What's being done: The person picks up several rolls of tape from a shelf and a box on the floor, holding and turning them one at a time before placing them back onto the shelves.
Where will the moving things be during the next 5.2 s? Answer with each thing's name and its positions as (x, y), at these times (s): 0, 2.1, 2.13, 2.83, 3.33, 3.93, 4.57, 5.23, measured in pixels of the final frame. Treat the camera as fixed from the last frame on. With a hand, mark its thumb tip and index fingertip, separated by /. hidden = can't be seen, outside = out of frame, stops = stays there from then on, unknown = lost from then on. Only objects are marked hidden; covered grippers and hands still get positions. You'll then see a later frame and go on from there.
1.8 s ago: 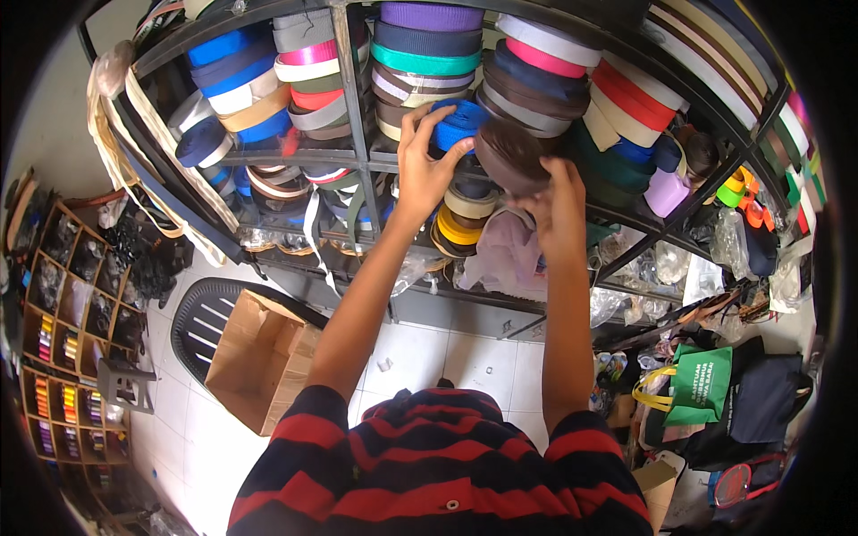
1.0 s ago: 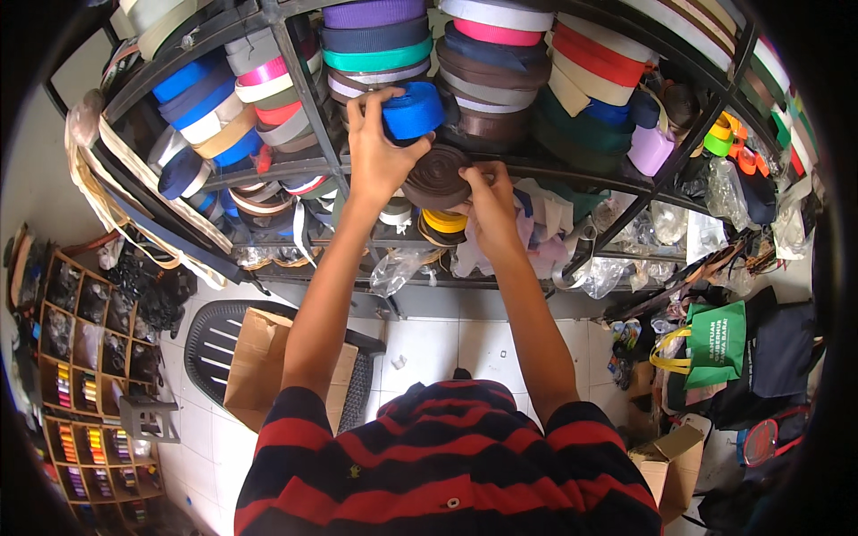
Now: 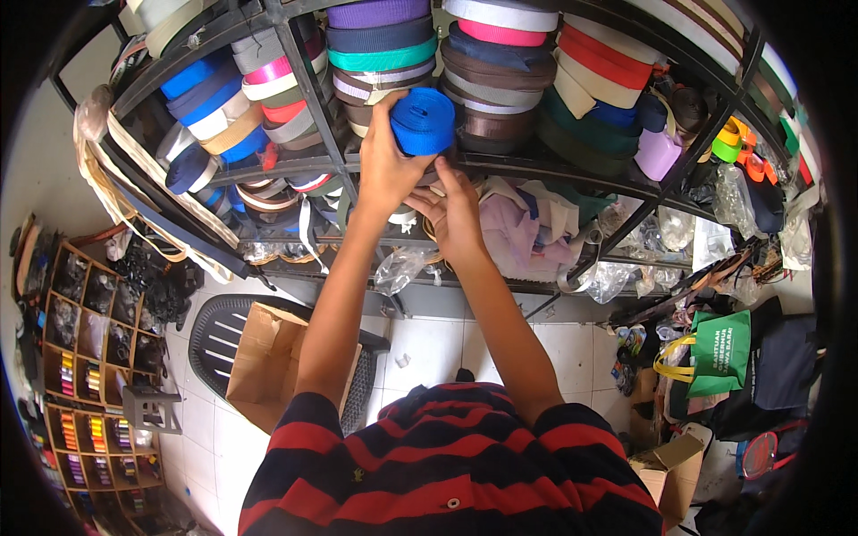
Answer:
dark brown webbing roll: (432, 174) (366, 244) (348, 244) (184, 156) (185, 154) hidden hidden hidden
left hand: (440, 143)/(403, 92) (341, 263)/(333, 249) (321, 261)/(313, 247) (171, 158)/(173, 160) (163, 165)/(162, 165) (353, 280)/(353, 294) (571, 507)/(562, 508) outside
right hand: (443, 160)/(437, 171) (388, 247)/(383, 243) (370, 242)/(367, 241) (208, 187)/(216, 180) (211, 189)/(219, 180) (471, 331)/(470, 315) outside outside

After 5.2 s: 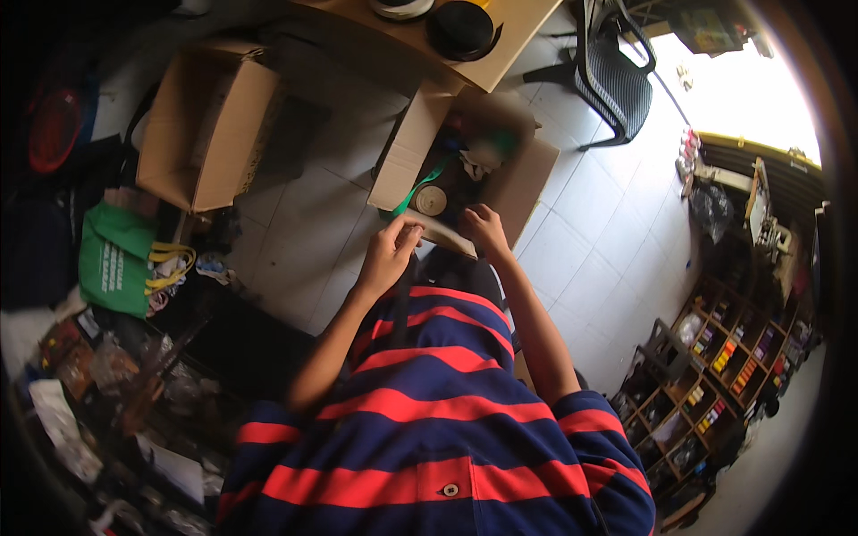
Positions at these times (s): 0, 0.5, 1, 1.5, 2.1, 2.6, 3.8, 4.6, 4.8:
small cream spiral tape roll: (430, 201) (424, 202) (447, 212) (498, 184) (486, 63) hidden (490, 66) stops
tan webbing roll: hidden hidden hidden (439, 183) (439, 183) hidden (452, 193) (483, 280) (517, 285)
left hand: (416, 229)/(421, 230) (397, 217)/(401, 221) (440, 217)/(434, 196) (423, 205)/(425, 201) (428, 188)/(430, 186) (424, 217)/(436, 205) (418, 204)/(411, 180) (368, 360)/(354, 338) (330, 376)/(342, 353)
right hand: (466, 211)/(464, 211) (422, 209)/(439, 200) (444, 227)/(450, 214) (504, 189)/(502, 182) (489, 69)/(514, 66) (514, 112)/(526, 99) (462, 204)/(474, 174) (498, 297)/(508, 247) (521, 286)/(534, 248)

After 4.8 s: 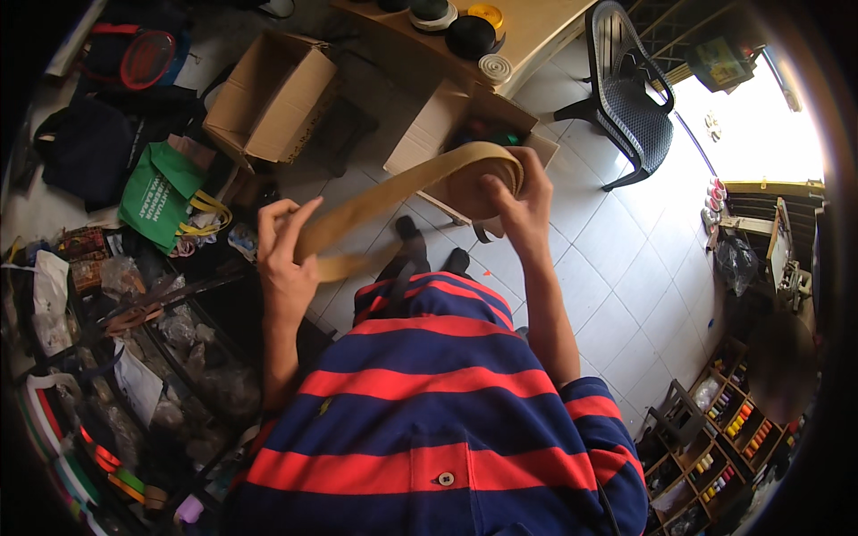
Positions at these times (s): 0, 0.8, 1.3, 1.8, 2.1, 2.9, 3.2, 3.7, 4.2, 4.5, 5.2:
tan webbing roll: (481, 182) (269, 259) (203, 262) (169, 306) (174, 351) (198, 475) (207, 484) (173, 488) (126, 490) (121, 484) (125, 482)
left hand: (307, 248)/(321, 202) (252, 275)/(240, 242) (185, 284)/(180, 258) (163, 326)/(152, 323) (170, 368)/(160, 374) (196, 496)/(192, 492) (207, 499)/(200, 494) (182, 504)/(179, 503) (173, 503)/(167, 493) (197, 486)/(190, 474) (211, 464)/(205, 449)
right hand: (483, 179)/(497, 155) (263, 261)/(262, 220) (197, 275)/(202, 231) (163, 302)/(162, 286) (178, 348)/(171, 337) (222, 459)/(212, 460) (193, 465)/(181, 468) (194, 484)/(154, 484) (141, 499)/(117, 488) (133, 490)/(111, 483) (136, 493)/(113, 483)

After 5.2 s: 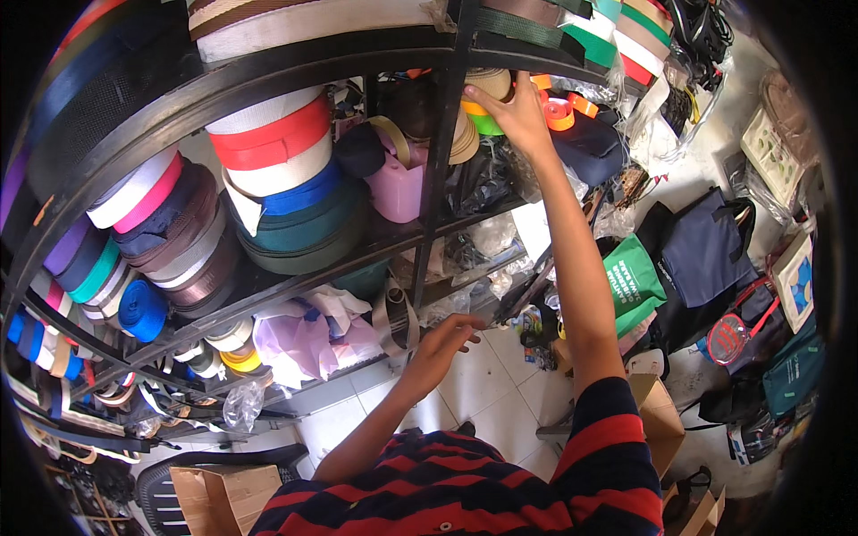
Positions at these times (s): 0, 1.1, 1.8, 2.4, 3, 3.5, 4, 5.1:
white tape roll with tangled end: hidden outside outside outside outside outside (425, 535) (432, 380)
left hand: (466, 328)/(482, 326) (602, 480)/(594, 487) outside outside outside outside (418, 529)/(431, 514) (381, 425)/(375, 384)
right hand: (469, 91)/(504, 64) (570, 534)/(570, 531) outside outside outside outside (451, 531)/(439, 516) (454, 382)/(454, 357)

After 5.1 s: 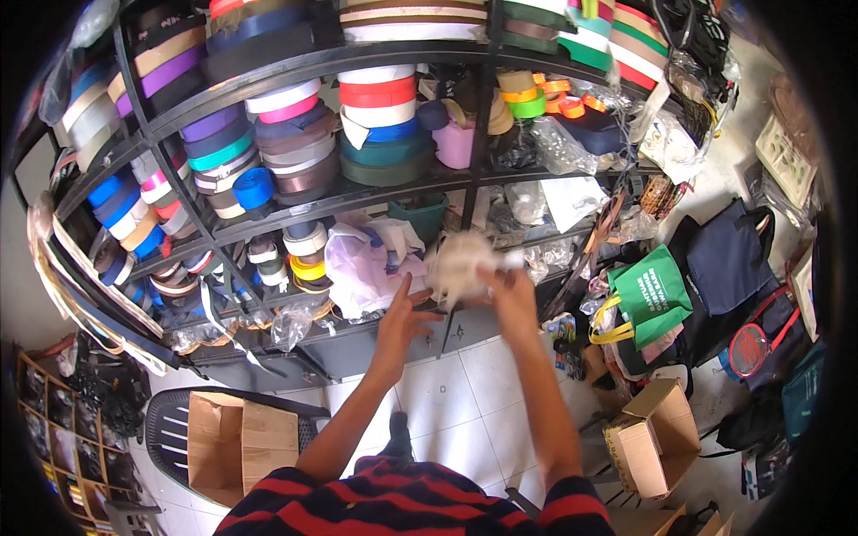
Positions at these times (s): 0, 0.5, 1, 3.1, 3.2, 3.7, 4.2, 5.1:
white tape roll with tangled end: (463, 265) (440, 94) (440, 101) stops
green webbing roll: hidden hidden hidden outside outside outside outside (396, 465)
left hand: (416, 304)/(417, 282) (399, 297)/(412, 298) (421, 312)/(434, 318) (588, 512)/(581, 514) (589, 515)/(582, 517) outside outside (372, 498)/(369, 481)
right hand: (479, 271)/(482, 261) (455, 93)/(468, 103) (471, 134)/(478, 141) outside outside outside outside (407, 464)/(360, 446)

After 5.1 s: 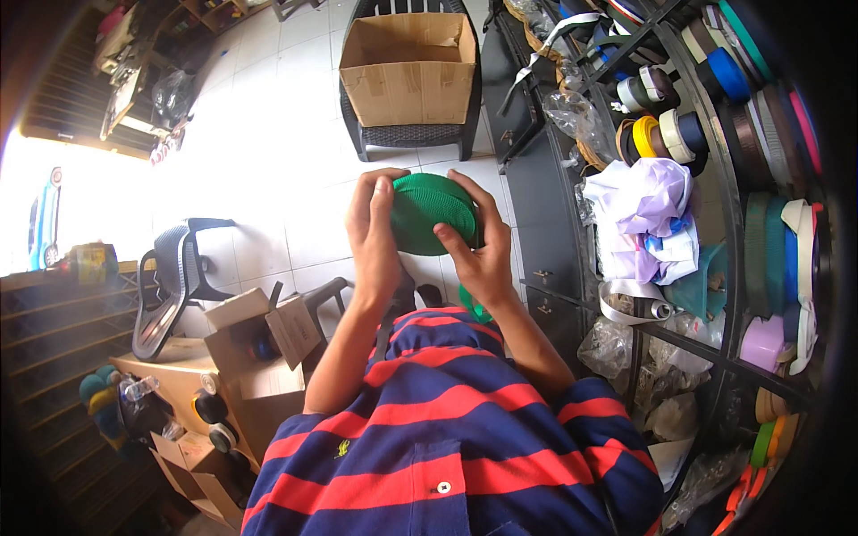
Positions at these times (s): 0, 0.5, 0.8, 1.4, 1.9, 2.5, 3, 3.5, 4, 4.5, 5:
green webbing roll: (430, 214) (369, 136) (351, 103) (406, 92) (462, 108) (429, 46) (435, 23) outside outside outside outside
left hand: (379, 179)/(403, 180) (338, 104)/(349, 113) (342, 70)/(352, 77) (412, 62)/(419, 70) (466, 78)/(470, 88) (425, 15)/(429, 27) (443, 5)/(450, 5) outside outside outside unknown
right hand: (428, 231)/(457, 172) (361, 130)/(379, 100) (342, 99)/(367, 66) (405, 98)/(435, 64) (486, 101)/(499, 81) (435, 40)/(465, 27) (443, 13)/outside outside outside outside unknown

